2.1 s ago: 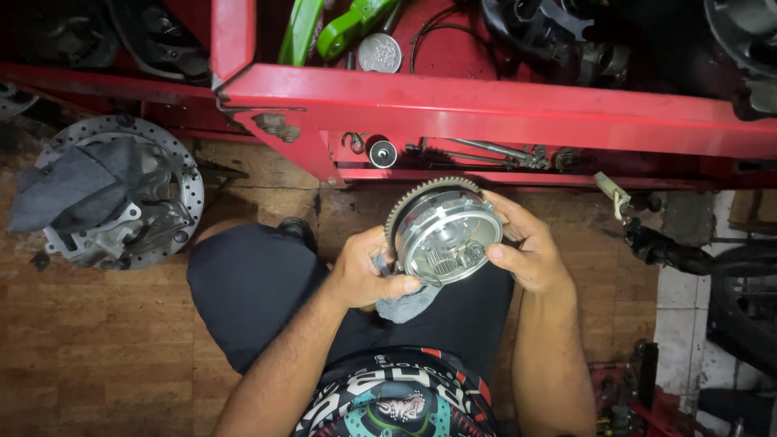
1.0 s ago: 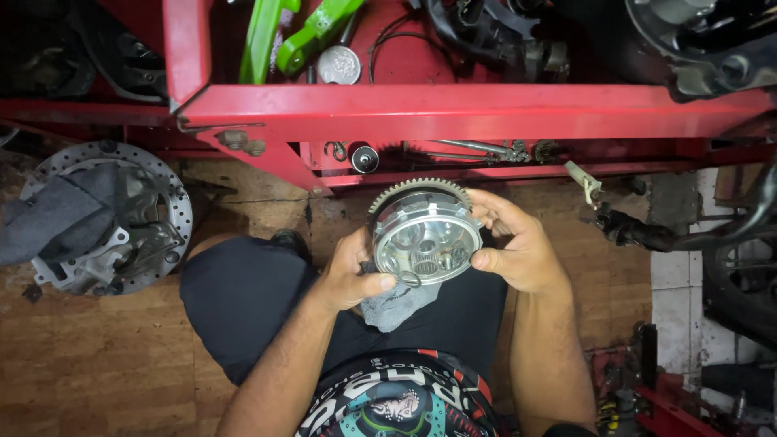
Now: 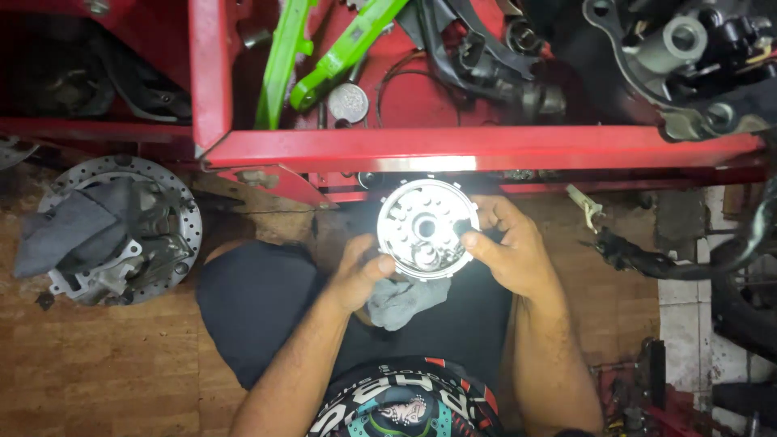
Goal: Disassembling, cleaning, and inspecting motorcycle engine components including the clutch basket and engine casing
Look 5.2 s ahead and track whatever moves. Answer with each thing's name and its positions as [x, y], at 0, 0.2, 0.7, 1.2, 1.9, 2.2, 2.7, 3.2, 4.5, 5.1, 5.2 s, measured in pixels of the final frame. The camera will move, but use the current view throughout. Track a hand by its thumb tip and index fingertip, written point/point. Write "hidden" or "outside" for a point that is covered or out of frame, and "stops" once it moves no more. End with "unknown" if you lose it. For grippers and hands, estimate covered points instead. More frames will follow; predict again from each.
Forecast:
silver clutch basket with ring gear: [426, 227] [437, 229] [456, 176] hidden hidden hidden hidden hidden hidden hidden hidden
small grey rag: [406, 301] [406, 301] [405, 294] [390, 289] [378, 280] [378, 401] outside hidden hidden outside outside
left hand: [404, 257]/[403, 255] [409, 270]/[405, 260] [422, 261]/[421, 230] [393, 234]/[407, 234] [369, 229]/[372, 235] [375, 334]/[370, 368] outside unknown
right hand: [464, 235]/[470, 202] [471, 222]/[466, 201] [502, 159]/[519, 136] [580, 239]/[613, 204] [390, 288]/[410, 223] [382, 359]/[386, 266] outside/[72, 365] unknown

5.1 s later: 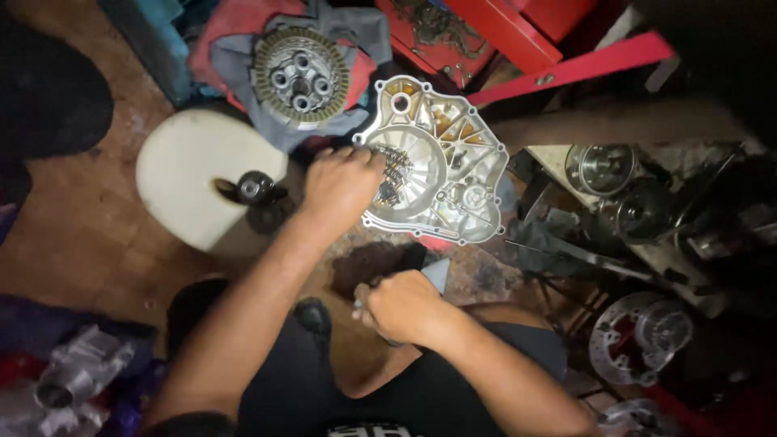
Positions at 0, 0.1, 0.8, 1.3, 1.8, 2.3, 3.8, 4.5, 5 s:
small grey rag: [433, 277] [433, 278] [450, 288] [448, 287] [448, 290] [447, 296] [444, 297] stops
bunch of bolts and clutch springs: [391, 174] [393, 177] [391, 187] [391, 193] [390, 186] [387, 181] [408, 165] stops
left hand: [375, 176]/[374, 175] [380, 168]/[382, 168] [429, 181]/[431, 177] [397, 161]/[401, 161] [388, 165]/[384, 171] [374, 158]/[369, 162] [406, 138]/[404, 146] [379, 191]/[377, 198] [272, 100]/[274, 110]
right hand: [360, 318]/[366, 301] [357, 314]/[361, 293] [368, 307]/[374, 282] [365, 309]/[375, 287] [365, 311]/[375, 291] [364, 315]/[371, 287] [359, 317]/[367, 288] stops

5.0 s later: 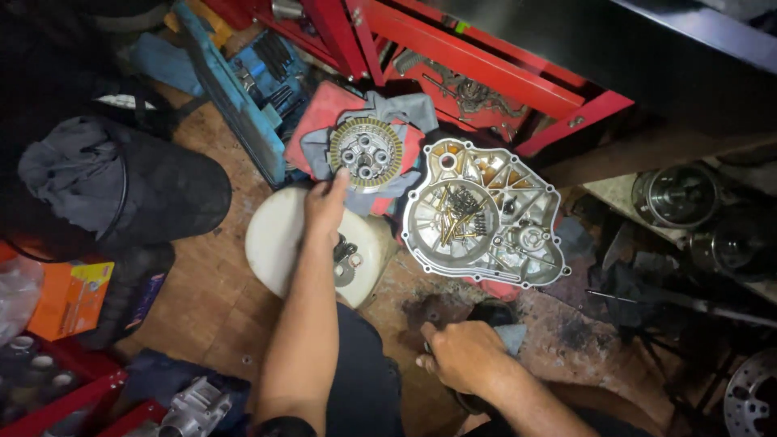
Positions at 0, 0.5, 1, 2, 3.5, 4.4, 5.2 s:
small grey rag: [510, 337] [515, 335] [509, 334] [503, 341] [487, 329] [507, 329] [371, 340]
left hand: [344, 171]/[346, 179] [357, 182]/[357, 175] [376, 179]/[359, 173] [521, 253]/[531, 249] [510, 249]/[526, 245] [515, 253]/[516, 240] [346, 322]/[359, 309]
right hand: [419, 360]/[435, 338] [421, 357]/[438, 335] [420, 353]/[432, 326] [426, 360]/[431, 351] [420, 344]/[411, 343] [425, 346]/[433, 336] [410, 334]/[392, 311]

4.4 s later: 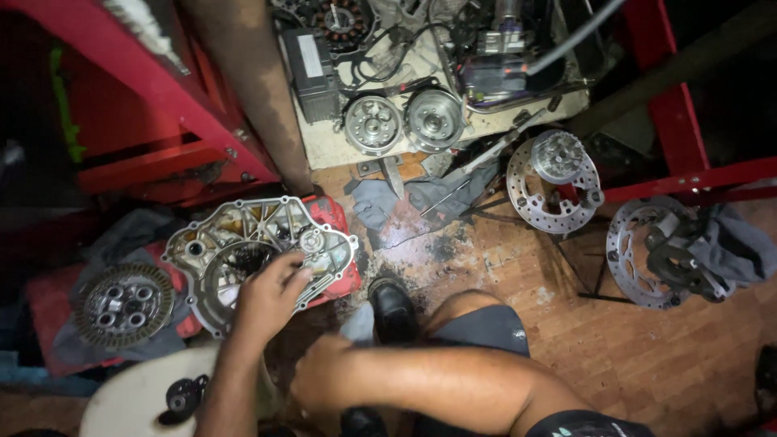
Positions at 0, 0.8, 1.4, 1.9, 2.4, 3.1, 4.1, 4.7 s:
small grey rag: [358, 324] outside outside outside outside outside outside outside
left hand: [304, 273]/[302, 260] outside outside outside outside outside outside outside
right hand: [302, 410]/[312, 389] [253, 433]/[231, 428] outside unknown

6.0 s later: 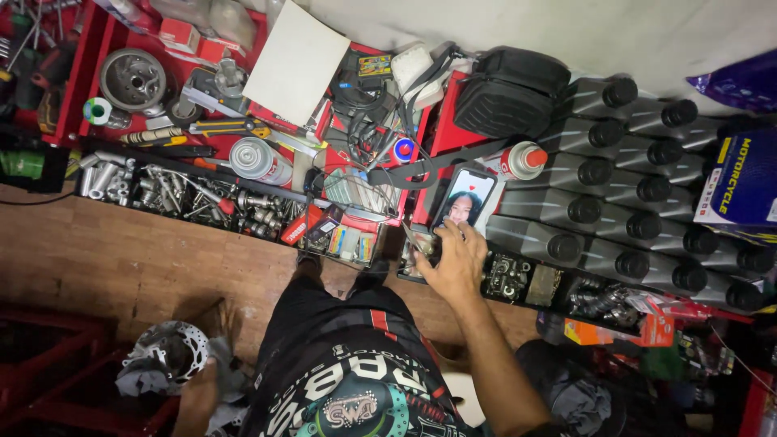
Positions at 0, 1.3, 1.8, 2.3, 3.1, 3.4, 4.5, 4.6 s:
small grey rag: [223, 370] [190, 148] [258, 163] [269, 230] [241, 216] [233, 275] [144, 249] [141, 245]
small translucent plastic box: [232, 23] hidden hidden hidden [98, 195] [120, 272] outside outside
left hand: [212, 355]/[217, 359] [183, 161]/[235, 176] [201, 73]/[205, 58] [243, 22]/[241, 2] [156, 236]/[147, 175] [214, 281]/[203, 228] [103, 235]/[95, 152] [105, 234]/[106, 156]
right hand: [418, 256]/[437, 234] [164, 164]/[198, 146] [261, 161]/[274, 155] [290, 216]/[286, 239] [204, 241]/[222, 172] [205, 293]/[201, 235] [138, 229]/[159, 184] [121, 240]/[141, 173]

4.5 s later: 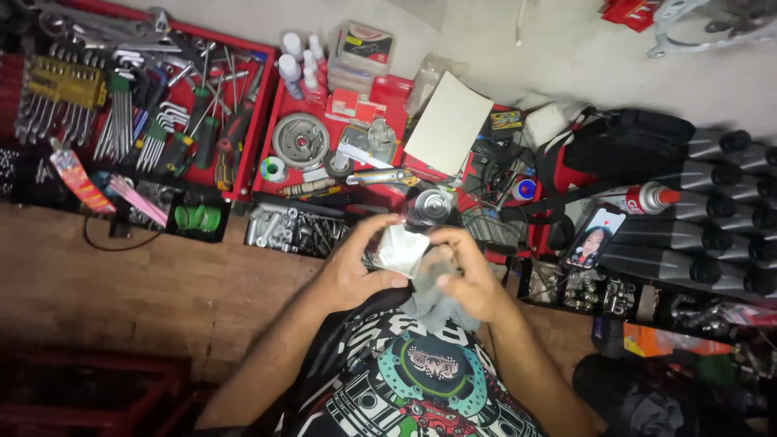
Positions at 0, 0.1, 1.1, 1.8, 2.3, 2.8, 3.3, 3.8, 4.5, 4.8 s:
small grey rag: [435, 295] [432, 291] [448, 303] [453, 304] [477, 295] [508, 278] [509, 280] [466, 225] [427, 175] [427, 137]
small translucent plastic box: [399, 250] [410, 250] [456, 279] [463, 278] [474, 267] [483, 262] [482, 260] [470, 270] [381, 119] [375, 80]
small white parts packet: hidden hidden hidden [374, 311] [387, 308] [390, 297] [412, 269] [413, 279] [321, 252] [290, 262]
left hand: [407, 285]/[395, 218] [410, 285]/[404, 220] [418, 272]/[414, 273] [410, 300]/[413, 248] [419, 295]/[425, 242] [431, 293]/[433, 240] [440, 295]/[445, 242] [445, 302]/[449, 250] [322, 212]/[302, 193] [267, 242]/[265, 232]
right hand: [435, 279]/[431, 239] [415, 288]/[419, 231] [431, 302]/[438, 249] [434, 305]/[445, 247] [449, 295]/[453, 259] [477, 299]/[500, 245] [469, 295]/[484, 240] [456, 308]/[471, 249] [389, 141]/[402, 99] [376, 106]/[384, 69]

